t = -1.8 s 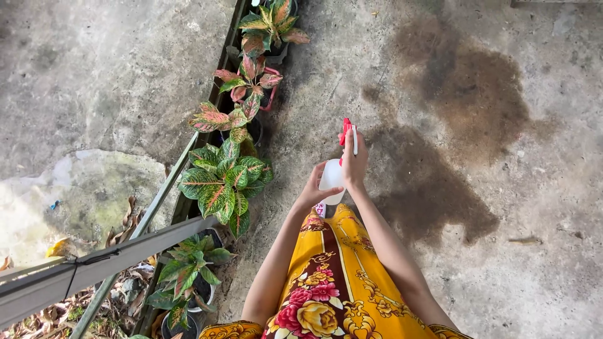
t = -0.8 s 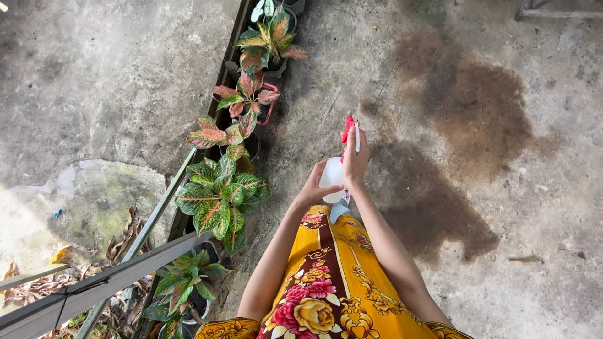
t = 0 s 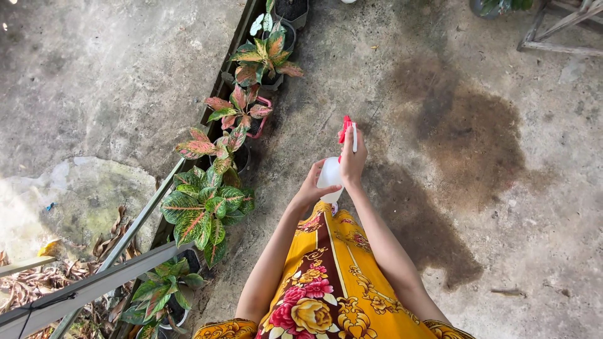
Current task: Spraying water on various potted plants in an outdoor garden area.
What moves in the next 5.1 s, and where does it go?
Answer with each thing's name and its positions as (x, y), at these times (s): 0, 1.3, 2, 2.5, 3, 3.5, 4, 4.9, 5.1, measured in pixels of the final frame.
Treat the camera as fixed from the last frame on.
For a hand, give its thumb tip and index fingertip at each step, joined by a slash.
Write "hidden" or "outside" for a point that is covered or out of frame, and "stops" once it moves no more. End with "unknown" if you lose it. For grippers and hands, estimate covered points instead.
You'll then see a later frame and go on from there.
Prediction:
white spray bottle with red nozzle: (335, 164) (335, 152) (332, 141) (332, 140) (340, 132) (349, 125) (350, 123) (354, 117) (355, 118)
left hand: (340, 187)/(326, 160) (339, 176)/(324, 149) (336, 165)/(324, 137) (337, 163)/(325, 135) (344, 157)/(330, 130) (354, 150)/(338, 123) (357, 146)/(340, 121) (361, 142)/(343, 117) (362, 143)/(344, 118)
right hand: (350, 128)/(342, 130) (347, 116)/(341, 118) (349, 103)/(343, 105) (348, 102)/(342, 104) (356, 92)/(349, 96) (365, 86)/(357, 92) (363, 82)/(355, 87) (368, 76)/(360, 82) (369, 75)/(361, 80)

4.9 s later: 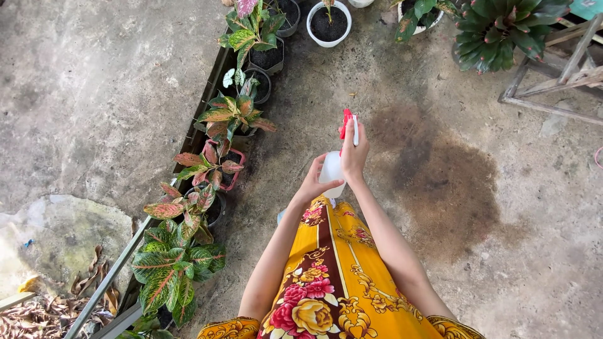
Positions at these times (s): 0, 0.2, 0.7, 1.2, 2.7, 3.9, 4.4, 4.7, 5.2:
white spray bottle with red nozzle: (336, 158) (337, 159) (337, 157) (335, 156) (336, 152) (354, 143) stops
left hand: (343, 183)/(327, 155) (344, 184)/(327, 155) (342, 181)/(328, 153) (338, 182)/(327, 151) (339, 176)/(327, 147) (358, 167)/(344, 138) stops
right hand: (349, 122)/(343, 126) (350, 122)/(343, 124) (353, 121)/(349, 120) (352, 119)/(346, 121) (355, 115)/(349, 117) (375, 104)/(372, 100) (379, 104)/(372, 102) (378, 104)/(371, 103) (378, 103)/(369, 106)

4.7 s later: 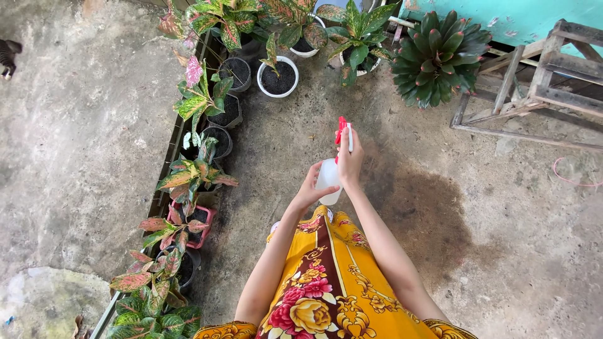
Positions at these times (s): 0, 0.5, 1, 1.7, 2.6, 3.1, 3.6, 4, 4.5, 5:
white spray bottle with red nozzle: (333, 166) (333, 165) (328, 165) (325, 169) (321, 174) (321, 174) (325, 174) (335, 176) (343, 182) (357, 187)
left hand: (340, 189)/(323, 163) (339, 190)/(324, 163) (334, 189)/(320, 161) (326, 193)/(317, 163) (319, 197)/(316, 166) (317, 198)/(315, 166) (322, 198)/(320, 167) (332, 201)/(329, 170) (338, 204)/(334, 174) (350, 211)/(348, 179)
right hand: (345, 128)/(339, 127) (345, 128)/(338, 130) (344, 128)/(337, 129) (345, 135)/(339, 133) (347, 145)/(352, 138) (348, 146)/(342, 144) (353, 147)/(358, 138) (363, 148)/(366, 140) (373, 155)/(376, 144) (392, 163)/(394, 153)

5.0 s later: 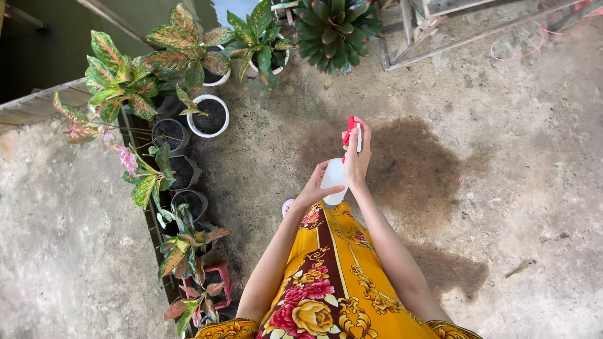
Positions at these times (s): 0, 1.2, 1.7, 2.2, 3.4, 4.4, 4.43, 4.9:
white spray bottle with red nozzle: (339, 166) (354, 165) (348, 166) (347, 167) (379, 160) (390, 156) stops
left hand: (345, 189)/(330, 162) (359, 189)/(344, 162) (354, 190)/(338, 162) (351, 190)/(337, 162) (381, 184)/(365, 156) (395, 179)/(374, 154) (395, 179)/(374, 154) (395, 174)/(375, 149)
right hand: (355, 129)/(354, 119) (373, 127)/(373, 117) (365, 128)/(363, 118) (363, 129)/(362, 121) (404, 121)/(400, 114) (413, 115)/(409, 108) (413, 115)/(409, 108) (418, 111)/(413, 103)

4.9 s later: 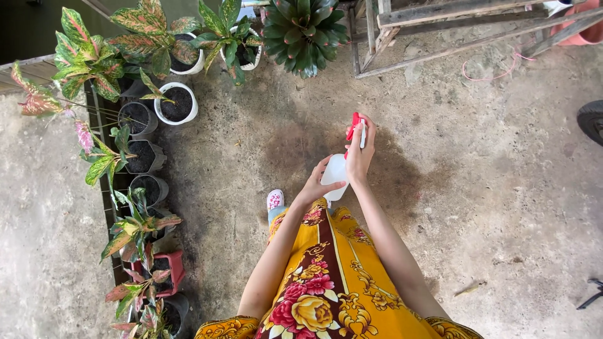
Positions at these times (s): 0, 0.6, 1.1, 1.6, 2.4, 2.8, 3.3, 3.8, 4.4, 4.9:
white spray bottle with red nozzle: (340, 161) (341, 156) (338, 155) (339, 154) (336, 153) (334, 155) (333, 161) (327, 164) (308, 160) (295, 159)
left hand: (344, 183)/(330, 155) (344, 181)/(333, 151) (338, 180)/(329, 149) (338, 180)/(331, 148) (337, 176)/(328, 146) (338, 177)/(325, 147) (340, 182)/(323, 154) (337, 184)/(316, 156) (320, 180)/(299, 155) (309, 179)/(290, 156)
right hand: (361, 125)/(360, 116) (363, 119)/(362, 112) (363, 117)/(364, 107) (367, 120)/(367, 111) (361, 116)/(361, 107) (355, 117)/(353, 107) (350, 124)/(347, 113) (337, 126)/(333, 115) (310, 123)/(306, 114) (293, 121)/(289, 113)

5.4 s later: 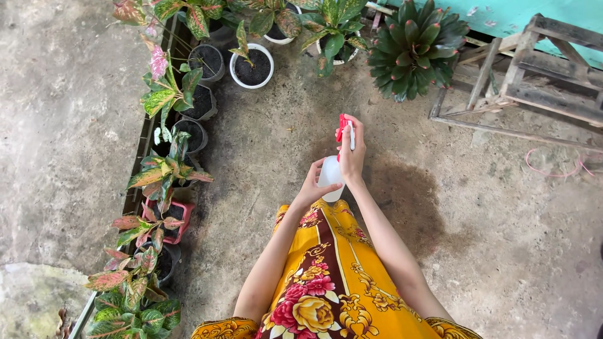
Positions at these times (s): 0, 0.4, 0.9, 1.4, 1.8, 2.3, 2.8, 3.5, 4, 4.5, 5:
white spray bottle with red nozzle: (334, 162) (331, 160) (335, 158) (335, 160) (333, 159) (325, 165) (318, 168) (314, 172) (313, 171) (310, 172) (305, 171)
left hand: (341, 186)/(324, 159) (339, 182)/(321, 156) (344, 180)/(324, 154) (347, 181)/(325, 155) (346, 179)/(323, 156) (342, 182)/(314, 161) (336, 184)/(308, 165) (330, 188)/(304, 170) (328, 189)/(302, 169) (326, 188)/(300, 168) (325, 188)/(296, 167)
right hand: (348, 126)/(345, 116) (343, 122)/(340, 113) (344, 120)/(340, 111) (344, 122)/(340, 113) (340, 121)/(334, 112) (326, 128)/(320, 120) (315, 131)/(308, 125) (311, 137)/(305, 131) (310, 136)/(304, 127) (308, 136)/(303, 127) (299, 135)/(293, 127)

